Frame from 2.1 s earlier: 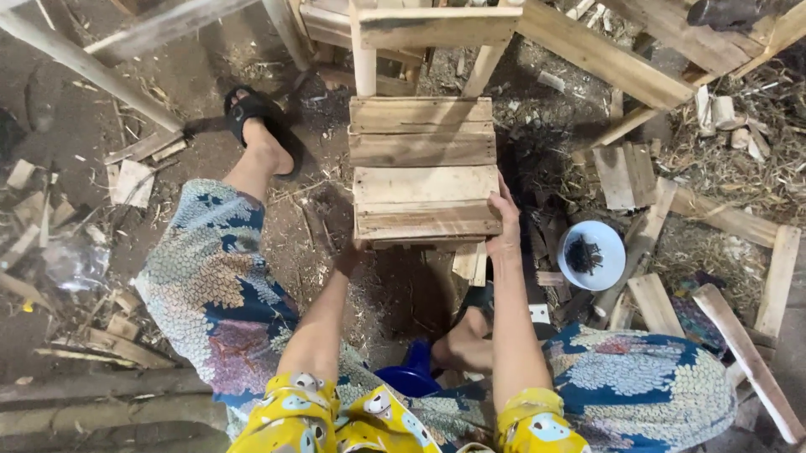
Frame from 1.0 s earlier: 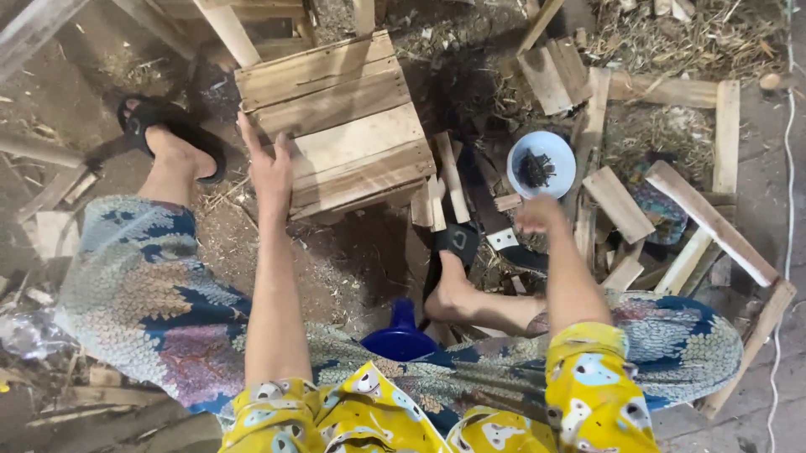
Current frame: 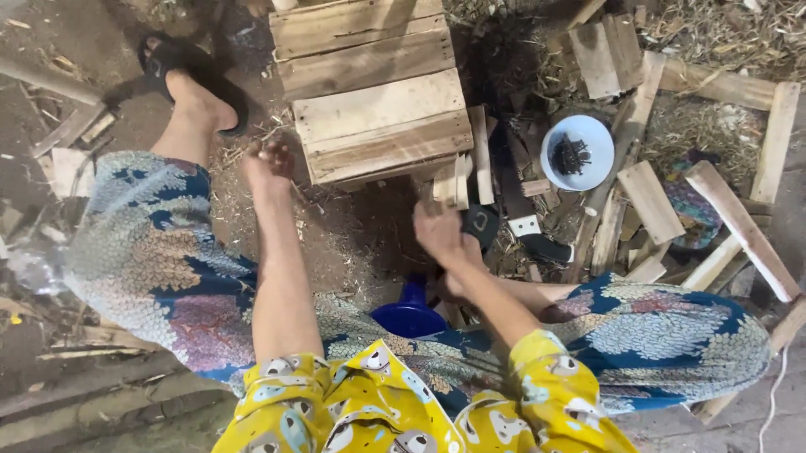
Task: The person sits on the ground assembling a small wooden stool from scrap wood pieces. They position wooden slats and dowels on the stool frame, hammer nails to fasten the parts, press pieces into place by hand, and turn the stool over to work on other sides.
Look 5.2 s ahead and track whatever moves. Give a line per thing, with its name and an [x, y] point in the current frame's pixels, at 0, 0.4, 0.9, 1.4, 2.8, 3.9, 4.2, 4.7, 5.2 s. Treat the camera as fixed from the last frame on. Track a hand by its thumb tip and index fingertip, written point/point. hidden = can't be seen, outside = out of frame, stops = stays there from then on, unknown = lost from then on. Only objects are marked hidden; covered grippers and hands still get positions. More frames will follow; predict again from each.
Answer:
small wooden stool with backrest: [371, 86] [364, 88] [367, 93] [360, 97] [399, 92] stops
left hand: [255, 142]/[260, 142] [326, 109]/[258, 85] [309, 110]/[277, 96] [305, 127]/[280, 121] [365, 94]/[364, 93] [378, 83]/[375, 80] [382, 44]/[374, 46] [369, 35]/[360, 34] [376, 40]/[361, 33]
right hand: [421, 214]/[422, 205] [441, 192]/[466, 166] [453, 182]/[476, 161] [442, 173]/[444, 162] [405, 110]/[428, 77] [431, 44]/[437, 21] [428, 50]/[436, 21] [433, 61]/[436, 21] [431, 66]/[436, 23]

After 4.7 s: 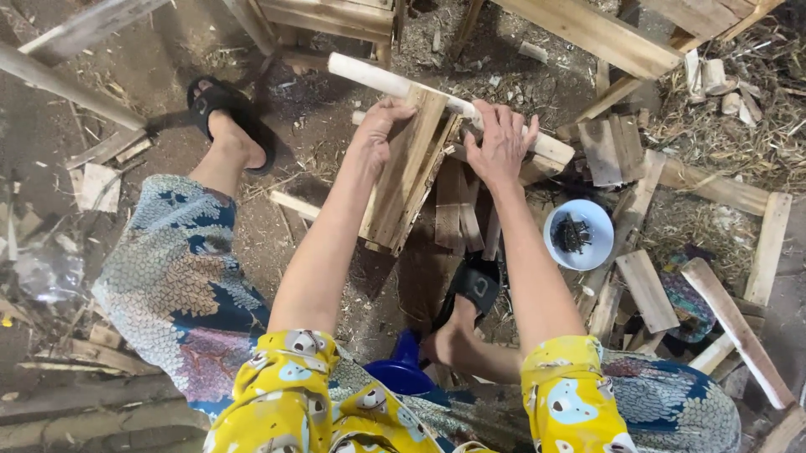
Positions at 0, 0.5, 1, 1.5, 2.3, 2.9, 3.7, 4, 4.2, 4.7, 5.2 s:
left hand: [414, 107]/[405, 105] [420, 112]/[407, 104] [422, 113]/[413, 105] [422, 117]/[415, 115] [422, 113]/[416, 119] [422, 116]/[415, 117] [420, 106]/[415, 113] [415, 105]/[410, 112] [417, 104]/[404, 110] [428, 109]/[431, 119] [411, 96]/[411, 105]
right hand: [469, 137]/[477, 105] [467, 142]/[477, 107] [464, 144]/[477, 108] [463, 148]/[477, 109] [465, 150]/[477, 111] [627, 160]/[645, 151] [492, 220]/[487, 212] [493, 195]/[488, 186] [533, 154]/[524, 143] [549, 40]/[544, 20] [430, 152]/[447, 87]

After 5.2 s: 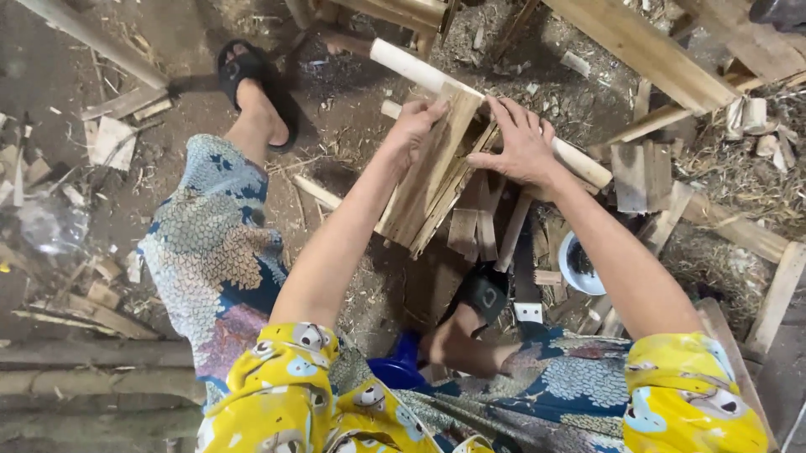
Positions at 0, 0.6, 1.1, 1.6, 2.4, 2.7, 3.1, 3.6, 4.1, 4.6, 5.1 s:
flat wooden slat: [428, 167] [363, 162] [415, 160] [437, 171] [432, 177] [433, 178] [436, 173] [433, 174] [435, 195] [438, 191] [443, 189]
dark claw hammer: [781, 10] [781, 10] [781, 10] [781, 10] [781, 10] [781, 10] [781, 10] [781, 10] [781, 10] [774, 2] outside
left hand: [446, 100]/[442, 108] [330, 109]/[339, 110] [424, 92]/[428, 97] [463, 111]/[463, 114] [460, 117]/[457, 120] [465, 118]/[461, 120] [467, 124]/[462, 125] [458, 121]/[455, 116] [474, 119]/[450, 128] [465, 124]/[450, 135] [453, 121]/[450, 136]
right hand: [461, 161]/[487, 96] [461, 160]/[489, 97] [461, 162]/[488, 100] [460, 161]/[489, 99] [460, 162]/[486, 103] [460, 163]/[486, 103] [459, 159]/[486, 102] [458, 157]/[481, 100] [469, 162]/[487, 102] [693, 36]/outside [736, 21]/outside

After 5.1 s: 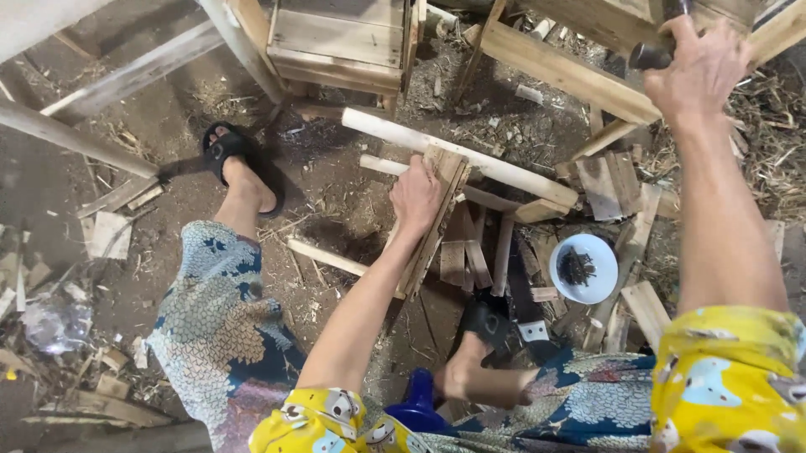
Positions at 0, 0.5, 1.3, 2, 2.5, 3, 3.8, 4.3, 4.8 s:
small wooden stool with backrest: [446, 208] [442, 206] [439, 209] [441, 210] [439, 207] [435, 202] [434, 203] [428, 204] [430, 196]
flat wooden slat: [426, 224] [420, 221] [415, 221] [417, 219] [412, 217] [407, 212] stops
dark claw hammer: [671, 25] [646, 163] [619, 249] [493, 251] [474, 247] [476, 246] [476, 246] [468, 243] [445, 248]
left hand: [424, 162]/[424, 175] [421, 160]/[427, 171] [427, 163]/[427, 163] [438, 164]/[419, 147] [424, 162]/[421, 155] [419, 151]/[415, 147] [416, 144]/[417, 145] [412, 140]/[408, 142] [408, 134]/[411, 135]
right hand: [648, 52]/[656, 27] [706, 227]/[724, 199] [669, 254]/[676, 224] [486, 270]/[487, 241] [464, 272]/[466, 239] [468, 272]/[469, 232] [469, 267]/[476, 237] [455, 258]/[464, 240] [424, 219]/[466, 219]

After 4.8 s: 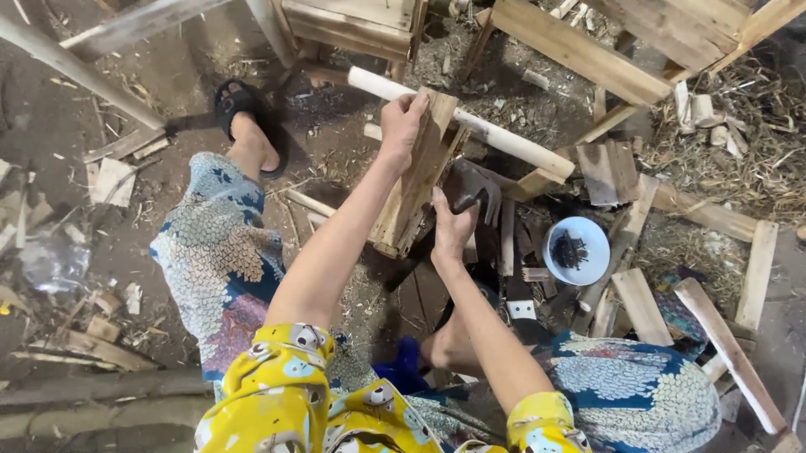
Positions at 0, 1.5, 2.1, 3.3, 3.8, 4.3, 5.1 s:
small wooden stool with backrest: [440, 161] [438, 163] [437, 165] [443, 169] [437, 171] [428, 173] [442, 169]
flat wooden slat: [413, 170] [407, 171] [414, 178] [417, 183] [414, 182] [392, 162] [321, 193]
left hand: [424, 95]/[426, 99] [424, 97]/[416, 107] [436, 115]/[422, 117] [434, 114]/[420, 110] [434, 118]/[420, 129] [391, 110]/[394, 129] [287, 161]/[306, 158]
right hand: [432, 183]/[473, 189] [424, 187]/[464, 184] [424, 184]/[461, 185] [425, 189]/[457, 189] [425, 189]/[456, 186] [425, 185]/[454, 185] [441, 187]/[467, 188]

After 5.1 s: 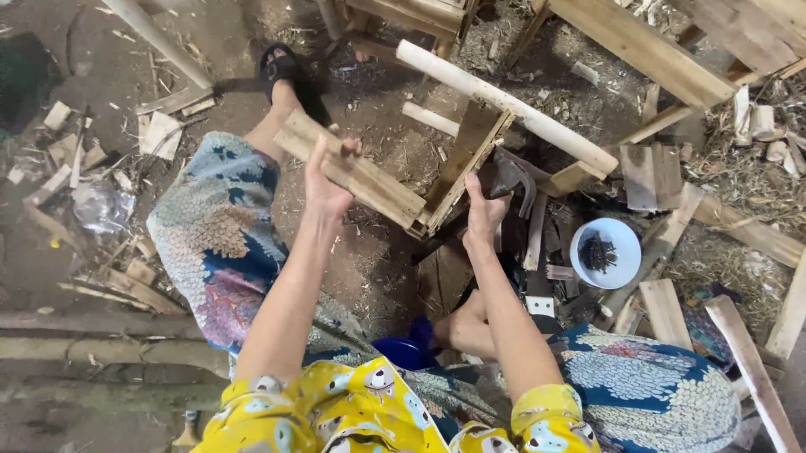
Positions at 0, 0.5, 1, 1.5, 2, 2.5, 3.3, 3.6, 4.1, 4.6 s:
small wooden stool with backrest: [472, 157] [478, 159] [474, 153] [478, 153] [478, 150] [476, 152] [477, 147] [491, 154] [500, 171] [506, 178]
flat wooden slat: [350, 170] [353, 183] [348, 209] [366, 224] [388, 247] [388, 252] [393, 251] [410, 257] [426, 282] [441, 286]
dark claw hammer: [476, 208] [480, 208] [480, 204] [472, 216] [473, 213] [469, 219] [470, 217] [506, 230] [497, 351] [469, 348]
left hand: [320, 135]/[338, 134] [338, 156]/[344, 151] [303, 195]/[321, 191] [378, 250]/[380, 192] [393, 267]/[378, 246] [399, 266]/[383, 240] [415, 257]/[395, 244] [421, 241]/[413, 258] [434, 259]/[429, 267] [435, 269]/[422, 282]
right hand: [469, 175]/[497, 178] [472, 172]/[500, 174] [473, 171]/[499, 175] [476, 172]/[500, 174] [480, 162]/[506, 171] [473, 164]/[499, 182] [475, 171]/[490, 181] [542, 177]/[537, 194] [507, 282]/[495, 287] [473, 266]/[470, 281]

